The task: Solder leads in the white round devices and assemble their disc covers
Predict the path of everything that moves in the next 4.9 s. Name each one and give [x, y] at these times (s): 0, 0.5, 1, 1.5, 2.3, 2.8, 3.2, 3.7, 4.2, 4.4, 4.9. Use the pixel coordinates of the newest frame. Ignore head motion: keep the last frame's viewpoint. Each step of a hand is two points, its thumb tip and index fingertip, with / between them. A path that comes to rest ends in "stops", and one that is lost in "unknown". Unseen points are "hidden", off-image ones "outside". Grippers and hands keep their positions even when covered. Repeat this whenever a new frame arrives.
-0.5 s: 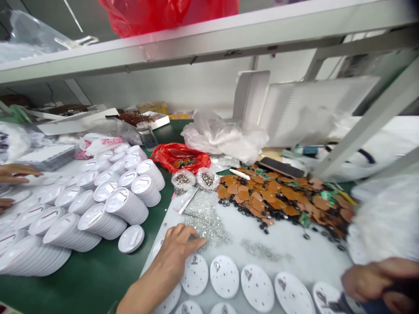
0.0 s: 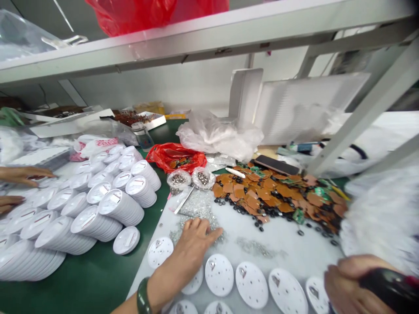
black electric screwdriver with red button: hidden hidden [322, 232] [351, 239] [354, 252] outside outside outside outside outside outside
left hand: [199, 245]/[220, 233] [200, 248]/[216, 243] [249, 258]/[262, 268] [288, 256]/[290, 260] [264, 260]/[268, 272] [285, 311]/outside [284, 309]/outside outside outside/[340, 313] outside/[332, 313] outside/[333, 313]

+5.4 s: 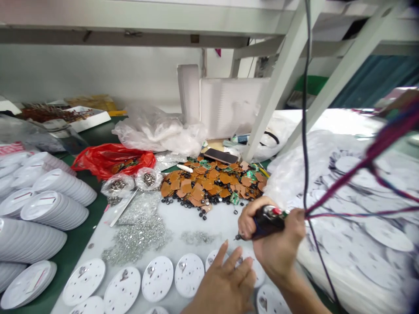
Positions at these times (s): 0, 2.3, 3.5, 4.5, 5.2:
black electric screwdriver with red button: [267, 222] [259, 270] [246, 233] [273, 250] [266, 259]
right hand: [309, 205]/[257, 220] [270, 256]/[241, 278] [282, 203]/[238, 234] [314, 210]/[263, 252] [300, 230]/[249, 258]

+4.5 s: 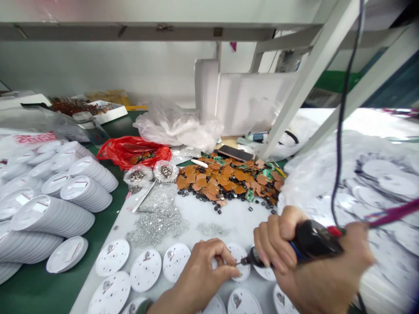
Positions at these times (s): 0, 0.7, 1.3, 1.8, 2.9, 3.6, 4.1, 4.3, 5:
black electric screwdriver with red button: [306, 243] [298, 251] [271, 240] [308, 261] [273, 243] [278, 219] [255, 212] [242, 211] [244, 217]
left hand: [237, 272]/[235, 272] [241, 277]/[244, 265] [242, 283]/[243, 267] [244, 270]/[245, 266] [242, 278]/[241, 268] [223, 250]/[230, 236] [191, 235]/[205, 234] [191, 234]/[200, 242] [219, 245]/[218, 245]
right hand: [353, 208]/[298, 243] [337, 227]/[279, 249] [296, 220]/[255, 242] [367, 241]/[288, 259] [292, 221]/[254, 242] [319, 199]/[266, 216] [284, 191]/[244, 212] [263, 188]/[230, 210] [281, 190]/[235, 220]

